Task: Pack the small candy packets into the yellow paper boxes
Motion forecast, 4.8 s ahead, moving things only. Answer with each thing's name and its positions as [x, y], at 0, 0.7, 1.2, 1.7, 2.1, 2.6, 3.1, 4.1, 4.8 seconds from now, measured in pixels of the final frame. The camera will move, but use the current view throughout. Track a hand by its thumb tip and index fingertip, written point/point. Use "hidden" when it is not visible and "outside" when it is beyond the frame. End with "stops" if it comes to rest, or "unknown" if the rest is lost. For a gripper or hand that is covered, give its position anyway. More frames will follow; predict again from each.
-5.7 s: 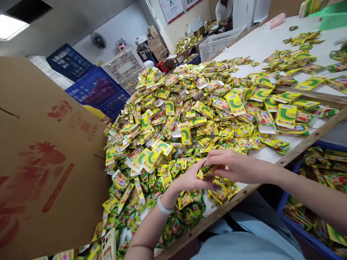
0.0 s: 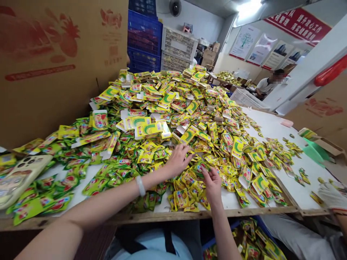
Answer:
yellow paper box: [188, 136] [188, 157] [188, 188] [198, 193] [272, 162] hidden hidden hidden hidden
bunch of candy packets: [202, 168] [225, 167] [197, 182] hidden hidden hidden hidden hidden hidden
yellow paper box: [149, 130] [149, 130] [149, 130] [149, 130] [149, 130] [149, 130] [147, 136] [190, 174] [190, 189]
bunch of candy packets: hidden hidden hidden hidden hidden [176, 164] [200, 166] [212, 167] hidden
left hand: [195, 153]/[192, 148] [196, 167]/[196, 163] [194, 206]/[199, 188] [202, 212]/[207, 183] [173, 171]/[177, 163] [174, 159]/[177, 162] [168, 149]/[167, 135] [200, 191]/[193, 183] [196, 213]/[200, 192]
right hand: [203, 170]/[204, 169] [225, 168]/[225, 167] [200, 190]/[192, 187] unknown

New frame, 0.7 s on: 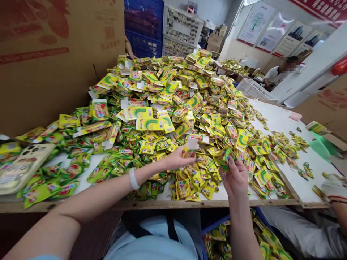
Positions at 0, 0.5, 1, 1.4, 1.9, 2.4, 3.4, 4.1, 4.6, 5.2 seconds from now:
yellow paper box: [190, 149] [189, 179] [198, 183] [278, 154] hidden hidden hidden hidden hidden hidden
bunch of candy packets: [227, 159] [198, 173] hidden hidden hidden hidden hidden hidden hidden hidden
yellow paper box: [150, 124] [150, 124] [150, 124] [150, 124] [150, 124] [147, 127] [191, 166] [191, 180] [272, 155] hidden
bunch of candy packets: hidden hidden hidden hidden [177, 155] [202, 157] [215, 158] hidden hidden hidden
left hand: [198, 159]/[197, 155] [195, 196]/[200, 179] [203, 202]/[208, 174] [174, 163]/[178, 155] [175, 151]/[178, 154] [169, 140]/[168, 125] [201, 182]/[194, 175] [197, 203]/[201, 183] [190, 169]/[198, 157] [179, 154]/[178, 147]
right hand: [227, 160]/[228, 159] [201, 182]/[193, 178] unknown

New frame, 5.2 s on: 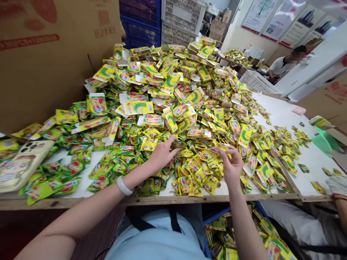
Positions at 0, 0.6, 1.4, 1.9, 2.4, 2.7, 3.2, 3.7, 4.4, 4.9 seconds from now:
yellow paper box: [170, 119] [170, 119] [174, 122] [189, 145] [193, 161] [193, 170] [198, 178] [284, 149] hidden hidden
bunch of candy packets: [220, 149] [190, 151] [207, 156] [197, 158] [208, 154] [204, 167] hidden hidden hidden hidden
bunch of candy packets: hidden hidden hidden hidden hidden hidden hidden hidden [211, 154] [223, 161]
left hand: [181, 150]/[180, 143] [192, 149]/[192, 154] [173, 118]/[167, 116] [202, 150]/[199, 149] [210, 178]/[202, 172] [204, 186]/[201, 176] [204, 203]/[205, 184] [191, 165]/[204, 152] [180, 146]/[185, 143] [195, 147]/[190, 145]
right hand: [219, 152]/[221, 156] [194, 153]/[198, 154] [209, 155]/[213, 162] [192, 168]/[187, 163] [214, 160]/[213, 155] [206, 170]/[199, 170] [208, 189]/[201, 185] [283, 154]/[286, 154] [214, 152]/[218, 155] [219, 160]/[220, 161]

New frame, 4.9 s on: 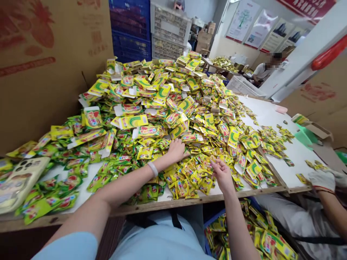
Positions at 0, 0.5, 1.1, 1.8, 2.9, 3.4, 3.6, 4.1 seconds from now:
yellow paper box: [191, 137] [191, 137] [191, 137] [192, 136] [172, 170] [171, 174] [170, 177] [173, 179]
bunch of candy packets: [215, 163] [199, 155] [188, 154] [212, 154] [192, 157] [185, 163] [186, 164] hidden
left hand: [189, 153]/[185, 151] [194, 153]/[190, 151] [188, 155]/[188, 153] [199, 138]/[199, 131] [186, 174]/[185, 167] [182, 178]/[184, 161] [181, 182]/[182, 164] [180, 186]/[181, 168]
right hand: [212, 163]/[213, 163] [207, 160]/[205, 161] [195, 156]/[195, 157] [211, 153]/[208, 150] [189, 160]/[189, 161] [188, 167]/[185, 172] [189, 163]/[185, 168] [188, 166]/[188, 170]

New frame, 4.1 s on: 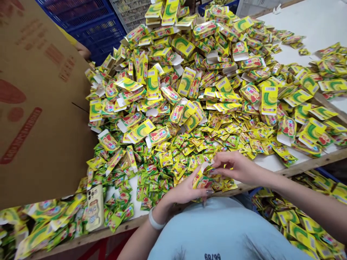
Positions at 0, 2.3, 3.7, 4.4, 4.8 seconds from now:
yellow paper box: [159, 136] [159, 136] [156, 138] [172, 155] [191, 167]
bunch of candy packets: hidden [233, 138] [208, 162] [199, 165] [199, 163]
left hand: [211, 192]/[206, 163] [203, 240]/[220, 238] [156, 140]/[148, 140] [177, 152]/[183, 139] [209, 176]/[196, 145]
right hand: [212, 170]/[214, 172] [232, 140]/[231, 136] [207, 165]/[207, 164] [203, 165]/[202, 159] [201, 165]/[194, 166]

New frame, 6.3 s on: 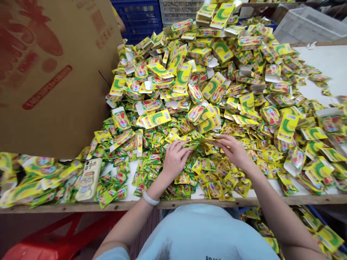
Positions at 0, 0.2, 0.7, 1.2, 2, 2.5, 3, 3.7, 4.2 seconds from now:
yellow paper box: [197, 111] [197, 111] [197, 111] [202, 112] [210, 161] [216, 167] hidden hidden hidden
bunch of candy packets: [205, 141] [214, 158] [211, 154] [236, 149] [219, 155] hidden hidden hidden hidden
bunch of candy packets: hidden hidden hidden hidden hidden hidden hidden [216, 161] [213, 168]
left hand: [189, 151]/[192, 150] [193, 149]/[196, 149] [207, 154]/[209, 153] [205, 123]/[196, 112] [215, 171]/[214, 151] [219, 179]/[219, 155] [203, 158]/[206, 157] [210, 159]/[214, 162] [217, 180]/[216, 162]
right hand: [218, 144]/[213, 145] [222, 152]/[220, 157] [214, 156]/[211, 147] [235, 153]/[234, 149] [217, 159]/[213, 158] [223, 174]/[220, 179] [245, 145]/[244, 143] [233, 166]/[225, 169] [218, 164]/[219, 168]

